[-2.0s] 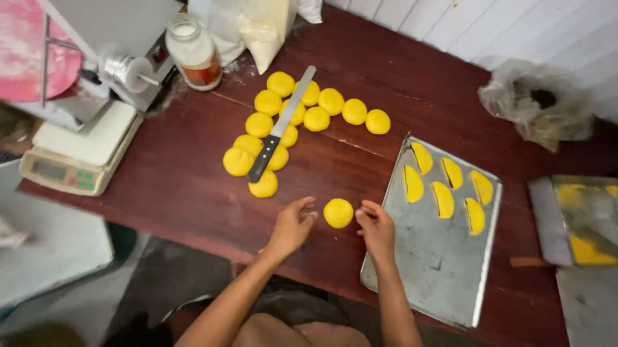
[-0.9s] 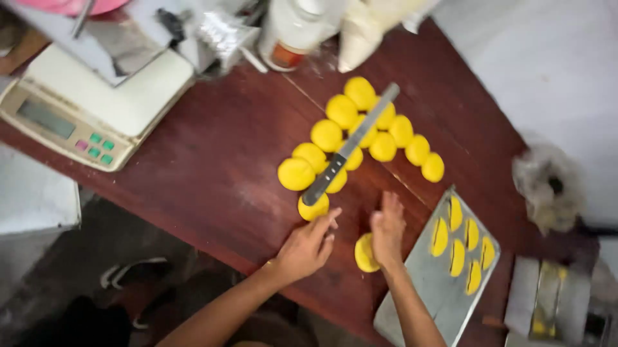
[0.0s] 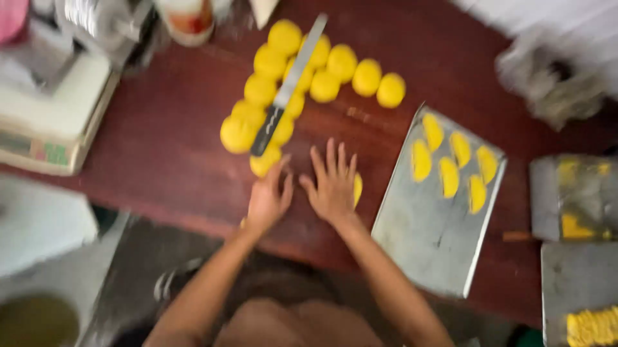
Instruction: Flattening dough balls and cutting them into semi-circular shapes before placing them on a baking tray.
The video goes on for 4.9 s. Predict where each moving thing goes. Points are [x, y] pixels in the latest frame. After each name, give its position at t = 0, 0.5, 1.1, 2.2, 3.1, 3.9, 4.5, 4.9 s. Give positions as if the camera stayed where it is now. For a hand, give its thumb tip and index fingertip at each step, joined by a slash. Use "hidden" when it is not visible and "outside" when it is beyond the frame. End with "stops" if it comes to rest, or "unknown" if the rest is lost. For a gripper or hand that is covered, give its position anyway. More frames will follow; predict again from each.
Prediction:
yellow dough piece: [348, 190] [334, 189] [343, 196] [352, 186] [337, 201] [350, 200] [345, 191] [351, 195]
left hand: [289, 179]/[290, 157] [293, 181]/[297, 163] [296, 186]/[300, 175] [297, 182]/[304, 177] [313, 224]/[336, 194] [315, 246]/[325, 206] [338, 216]/[349, 186] [319, 223]/[328, 191]
right hand: [301, 178]/[313, 150] [339, 174]/[337, 147] [323, 152]/[347, 126] [311, 190]/[328, 157] [316, 229]/[341, 207] [323, 219]/[347, 193] [298, 240]/[322, 217] [319, 239]/[337, 215]

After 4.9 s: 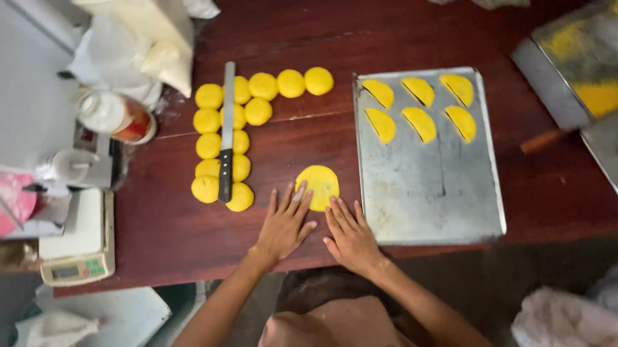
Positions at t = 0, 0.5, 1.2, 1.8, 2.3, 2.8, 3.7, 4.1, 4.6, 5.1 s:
long knife with black handle: [228, 132] [228, 132] [341, 110] [341, 203] [341, 205] [335, 200] [302, 194] [257, 174] stops
yellow dough piece: [317, 187] [283, 196] [283, 196] [328, 193] [327, 189] [325, 189] [322, 196] [330, 185] [338, 182] [375, 200]
left hand: [316, 224]/[311, 191] [259, 259]/[260, 242] [206, 226]/[213, 213] [316, 190]/[311, 173] [316, 183]/[312, 176] [314, 183]/[310, 176] [270, 217]/[266, 200] [285, 212]/[286, 198] [331, 173]/[330, 168] [372, 183]/[372, 174]
right hand: [324, 237]/[327, 208] [215, 182]/[230, 159] [336, 196]/[344, 169] [361, 248]/[353, 218] [361, 247]/[350, 217] [352, 241]/[342, 212] [316, 248]/[311, 219] [332, 198]/[337, 183] [393, 209]/[399, 195] [389, 194]/[377, 185]

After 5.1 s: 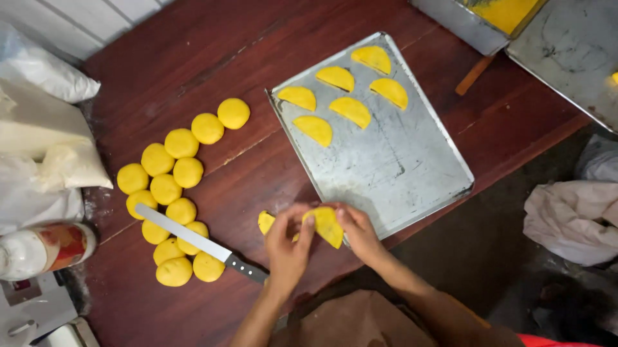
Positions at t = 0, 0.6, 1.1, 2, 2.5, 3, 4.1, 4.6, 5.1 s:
yellow dough piece: [326, 225] [334, 165] [331, 166] [340, 168] stops
yellow dough half-circle: [271, 226] [271, 226] [271, 226] [290, 238] [349, 235] [372, 180] [383, 145] [370, 155] [370, 155]
left hand: [311, 222]/[307, 211] [322, 162]/[322, 150] [315, 164]/[319, 154] [291, 248]/[283, 240] [340, 243]/[338, 218] [371, 170]/[366, 166] [350, 139]/[349, 126] [323, 267]/[322, 257] outside/[215, 338]
right hand: [337, 213]/[323, 207] [338, 168]/[340, 155] [339, 169]/[340, 158] [312, 284]/[306, 273] [350, 241]/[344, 235] [384, 196]/[386, 182] [397, 158]/[403, 143] [358, 202]/[384, 170] [247, 286]/[237, 257]

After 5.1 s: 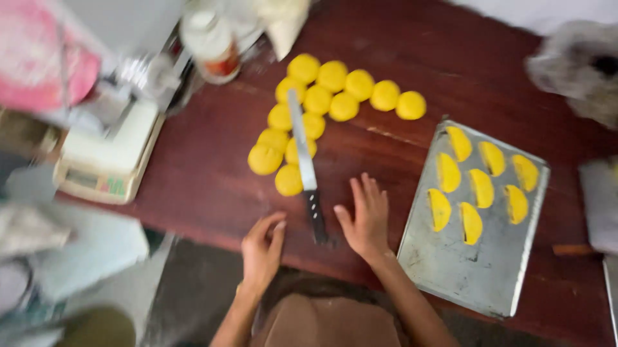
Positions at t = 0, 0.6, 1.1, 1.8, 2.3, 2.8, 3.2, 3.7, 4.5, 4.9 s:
yellow dough piece: [410, 105] [410, 105] [391, 153] [373, 184] [367, 193] [373, 178] [359, 176] [373, 176] stops
left hand: [282, 227]/[286, 217] [408, 88]/[403, 68] [404, 152]/[400, 135] [362, 183]/[361, 166] [292, 165]/[294, 153] [307, 180]/[305, 164] [317, 211]/[315, 192] [319, 194]/[319, 176] [373, 194]/[383, 167] [368, 209]/[370, 171]
right hand: [335, 206]/[353, 179] [369, 185]/[389, 165] [393, 182]/[402, 168] [382, 188]/[387, 178] [335, 156]/[353, 125] [338, 136]/[352, 108] [323, 141]/[336, 117] [356, 158]/[359, 125] [347, 230]/[364, 198] [361, 216]/[377, 186]

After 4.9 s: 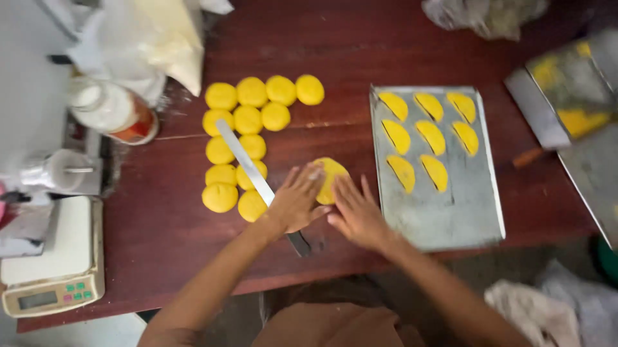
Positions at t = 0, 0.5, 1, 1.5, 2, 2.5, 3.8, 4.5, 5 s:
yellow dough piece: [328, 179] [339, 183] [326, 185] [335, 178] [341, 182] [310, 184] [312, 181] [324, 177] [294, 185]
left hand: [330, 210]/[322, 173] [329, 232]/[318, 193] [325, 231]/[312, 190] [324, 191]/[329, 164] [328, 217]/[314, 181] [322, 215]/[309, 192] [319, 217]/[306, 180] [342, 224]/[331, 191] [292, 227]/[289, 192]
right hand: [327, 218]/[332, 186] [330, 232]/[333, 196] [324, 211]/[324, 174] [317, 244]/[326, 201] [333, 237]/[338, 200] [322, 202]/[321, 175] [333, 198]/[332, 165] [333, 210]/[341, 173] [295, 225]/[297, 207]

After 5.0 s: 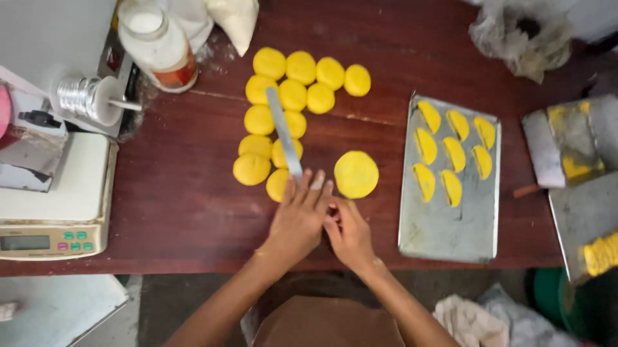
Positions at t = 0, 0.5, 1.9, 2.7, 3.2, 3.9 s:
long knife with black handle: [293, 162] [358, 180] [376, 209] [387, 244] [348, 197] [284, 197]
yellow dough half-circle: hidden hidden hidden [353, 177] [346, 183] [352, 190]
left hand: [324, 219]/[330, 183] [316, 255]/[322, 226] [352, 167]/[349, 162] [349, 159]/[348, 158] [296, 205]/[295, 189] [359, 172]/[354, 148]
right hand: [324, 217]/[329, 199] [358, 235]/[361, 214] [393, 245]/[385, 212] [400, 278]/[397, 247] [346, 236]/[358, 201] [386, 251]/[398, 229]

